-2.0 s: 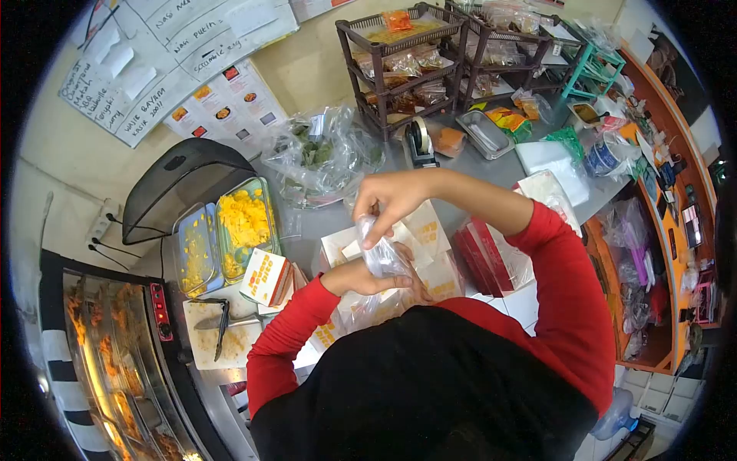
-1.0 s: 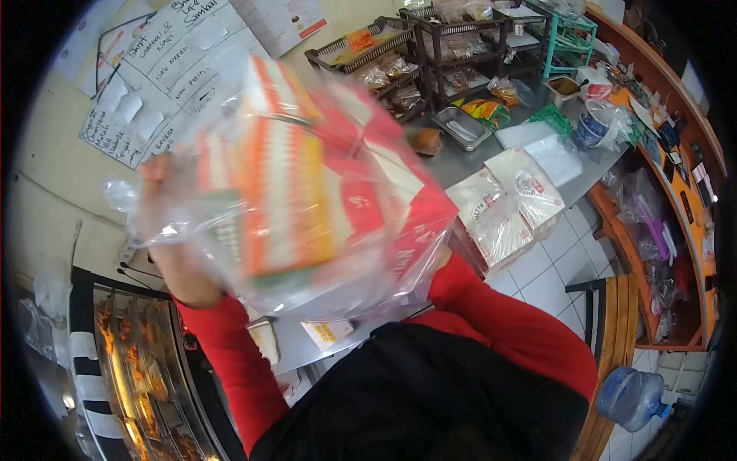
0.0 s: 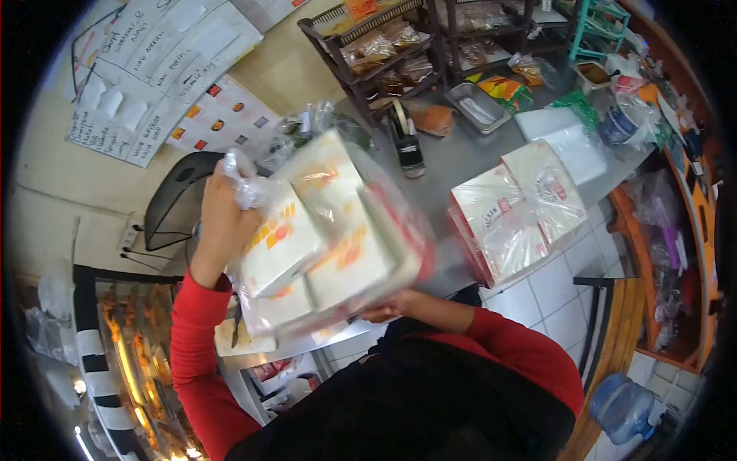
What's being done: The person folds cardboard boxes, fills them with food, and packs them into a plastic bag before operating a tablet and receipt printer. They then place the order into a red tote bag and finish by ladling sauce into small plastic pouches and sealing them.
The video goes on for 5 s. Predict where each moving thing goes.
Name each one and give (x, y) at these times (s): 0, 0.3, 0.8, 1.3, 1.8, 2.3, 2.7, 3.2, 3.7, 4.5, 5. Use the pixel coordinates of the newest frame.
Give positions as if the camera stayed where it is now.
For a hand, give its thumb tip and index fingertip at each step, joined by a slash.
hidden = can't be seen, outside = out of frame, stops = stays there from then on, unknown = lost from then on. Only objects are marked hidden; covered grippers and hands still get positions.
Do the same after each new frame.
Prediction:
clear plastic bag of printed food boxes: (328, 236) (360, 247) (370, 240) (367, 241) (367, 244) (363, 238) (359, 243) (361, 246) (360, 245) (354, 254) (372, 246)
white food box with orange lettering: (316, 318) (316, 318) (316, 318) (316, 318) (316, 318) (316, 318) (316, 318) (316, 318) (316, 318) (317, 317) (292, 335)
left hand: (249, 208)/(258, 184) (294, 223)/(288, 203) (374, 243)/(363, 235) (357, 267)/(359, 245) (352, 244)/(352, 241) (351, 257)/(348, 246) (349, 251)/(350, 251) (348, 253)/(350, 243) (350, 256)/(350, 249) (314, 318)/(290, 319) (285, 348)/(270, 347)
right hand: (371, 275)/(367, 293) (452, 275)/(447, 308) (477, 109)/(479, 110) (482, 102)/(487, 98) (390, 228)/(393, 218) (366, 268)/(364, 265) (361, 251)/(362, 249) (364, 261)/(358, 254) (357, 249)/(357, 241) (345, 267)/(318, 246) (363, 218)/(355, 213)

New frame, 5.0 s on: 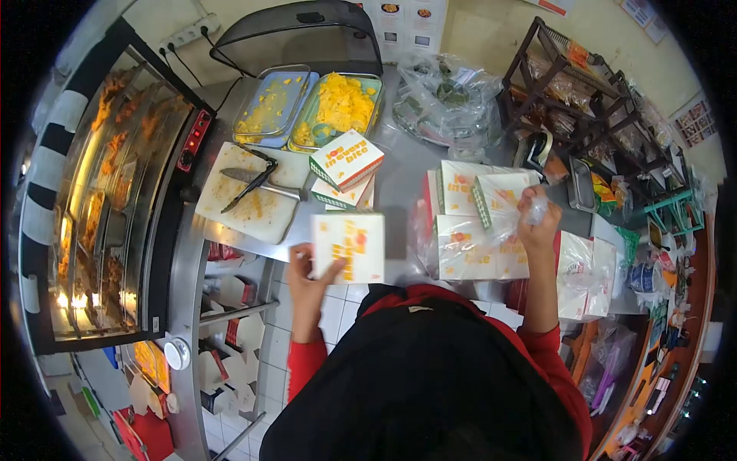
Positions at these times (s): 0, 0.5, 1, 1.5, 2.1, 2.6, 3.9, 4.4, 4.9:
white food box with orange lettering: (348, 248) (340, 143) (329, 160) (330, 183) (359, 165) (352, 168) (357, 168) (350, 160) (313, 208)
stack of white and green food boxes: (346, 169) (346, 169) (348, 201) (351, 215) (371, 203) (367, 203) (378, 200) (378, 200) (371, 184)
left hand: (342, 258)/(316, 246) (321, 136)/(312, 139) (311, 164)/(312, 161) (297, 197)/(332, 181) (328, 177)/(350, 172) (323, 182)/(340, 173) (338, 175)/(340, 166) (334, 164)/(329, 157) (306, 213)/(299, 213)
right hand: (520, 202)/(522, 194) (501, 222)/(507, 187) (336, 149)/(344, 143) (339, 173)/(340, 160) (365, 159)/(376, 150) (357, 161)/(362, 140) (384, 153)/(395, 138) (384, 138)/(380, 143) (397, 183)/(384, 155)

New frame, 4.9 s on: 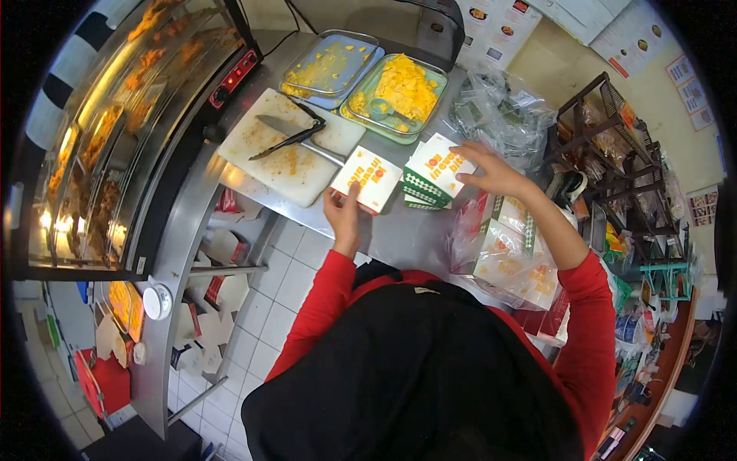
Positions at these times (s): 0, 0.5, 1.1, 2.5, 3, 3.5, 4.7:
white food box with orange lettering: (367, 180) (389, 187) (590, 362) hidden hidden hidden hidden
stack of white and green food boxes: (435, 173) (450, 171) (611, 336) hidden hidden hidden hidden
small clear zip pouch: hidden hidden hidden hidden (633, 322) (661, 336) (663, 337)
left hand: (355, 183)/(343, 182) (383, 208)/(360, 200) (591, 363)/(596, 333) (636, 304)/(631, 296) (632, 299)/(628, 299) (660, 339)/(661, 334) (660, 338)/(660, 338)
right hand: (460, 180)/(452, 150) (460, 187)/(454, 151) (556, 401)/(570, 378) (630, 345)/(638, 336) (631, 325)/(632, 324) (661, 341)/(662, 339) (663, 339)/(665, 342)

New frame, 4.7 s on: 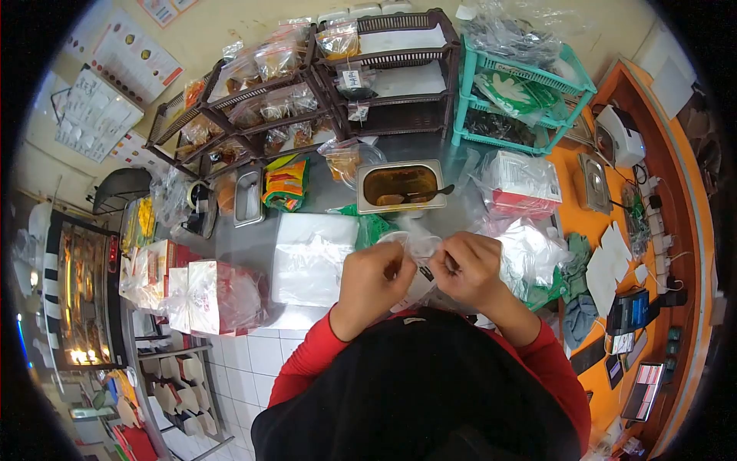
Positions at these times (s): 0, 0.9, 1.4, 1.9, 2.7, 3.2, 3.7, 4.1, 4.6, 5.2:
steel sauce pan: (401, 186) (401, 186) (413, 184) (426, 185) (424, 183) (402, 183) stops
black-handled ladle: (417, 195) (421, 196) (423, 196) (434, 200) (444, 207) (448, 184) (448, 154) (447, 162) (463, 147) hidden
small clear zip pouch: (419, 248) (351, 196) (375, 168) (397, 159) (385, 163) (338, 172) (374, 175) (383, 176) (380, 172) (375, 175)
left hand: (409, 257)/(396, 260) (358, 197)/(361, 190) (380, 168)/(386, 164) (406, 161)/(412, 159) (390, 161)/(397, 163) (349, 171)/(346, 166) (390, 181)/(380, 165) (397, 180)/(386, 164) (393, 179)/(380, 164) (394, 182)/(375, 165)
right hand: (437, 249)/(446, 256) (432, 189)/(441, 173) (432, 182)/(424, 178) (459, 197)/(451, 190) (493, 202)/(483, 202) (496, 175)/(489, 175) (508, 142)/(500, 138) (492, 174)/(493, 158) (520, 149)/(513, 139) (399, 178)/(402, 169)

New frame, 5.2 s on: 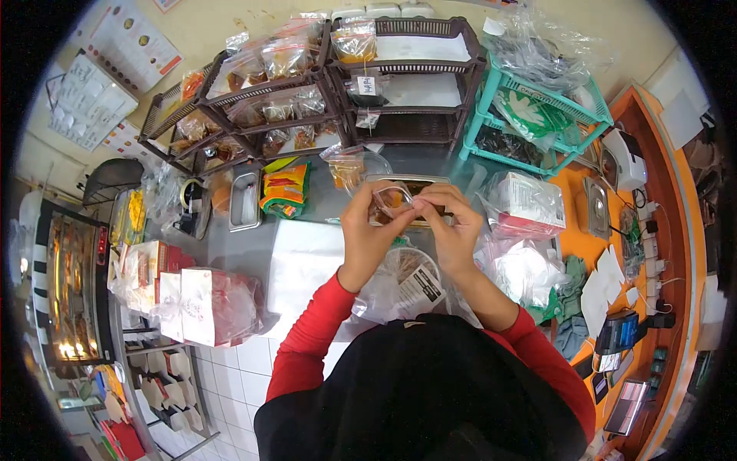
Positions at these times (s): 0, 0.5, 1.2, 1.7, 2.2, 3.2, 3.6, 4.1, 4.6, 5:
small clear zip pouch: (393, 202) (399, 209) (370, 164) (393, 21) (394, 33) stops
small clear zip pouch: hidden hidden hidden hidden hidden (478, 258) (479, 276) (465, 289) (436, 288) (417, 272)
left hand: (411, 210)/(393, 190) (389, 198)/(388, 193) (340, 145)/(348, 143) (291, 218)/(298, 216) (282, 234)/(293, 249) (479, 273)/(474, 246) (482, 264)/(475, 254) (460, 296)/(453, 298) (426, 279)/(430, 266) (411, 281)/(415, 255)
right hand: (417, 208)/(421, 198) (416, 193)/(421, 186) (375, 133)/(371, 139) (400, 8)/(398, 10) (462, 50)/(451, 32) (487, 268)/(488, 262) (485, 285)/(486, 283) (472, 299)/(477, 301) (459, 280)/(467, 294) (445, 265)/(444, 270)

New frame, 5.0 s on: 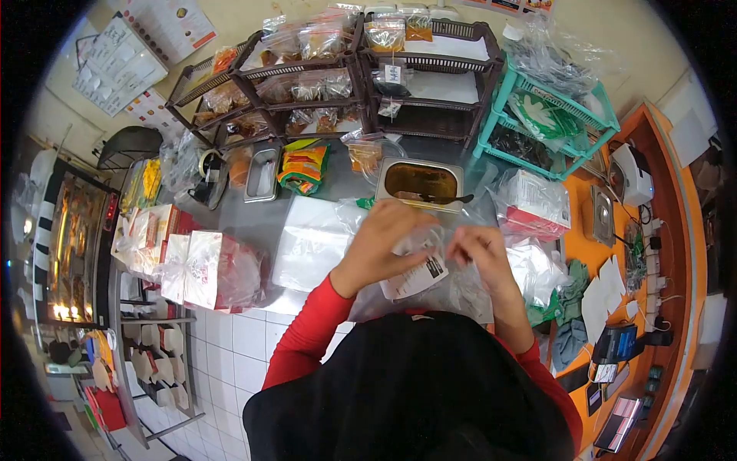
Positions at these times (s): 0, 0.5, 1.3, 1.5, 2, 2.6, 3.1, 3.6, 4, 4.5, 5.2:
steel sauce pan: (420, 183) (416, 182) (441, 181) (445, 183) (455, 185) (468, 177) (424, 174) stops
black-handled ladle: (449, 199) (433, 188) (452, 192) (451, 199) (461, 207) (467, 214) (462, 190) (470, 172) (475, 158) (448, 180) hidden
small clear zip pouch: (428, 236) (370, 183) (408, 162) (413, 160) (431, 157) (430, 163) (373, 174) (385, 166) (401, 172) (400, 173) (396, 166)
left hand: (422, 247)/(428, 218) (376, 176)/(386, 176) (413, 164)/(415, 162) (418, 163)/(421, 163) (436, 162)/(441, 162) (436, 165)/(439, 166) (378, 172)/(384, 173) (394, 172)/(388, 157) (417, 180)/(410, 160) (415, 181)/(407, 162) (416, 171)/(401, 153)
right hand: (455, 233)/(454, 240) (442, 180)/(447, 167) (463, 193)/(452, 186) (467, 201)/(455, 194) (483, 216)/(475, 206) (502, 222)/(493, 219) (501, 192)/(498, 190) (516, 174)/(516, 172) (516, 166)/(529, 158) (473, 213)/(477, 208) (439, 172)/(444, 157)

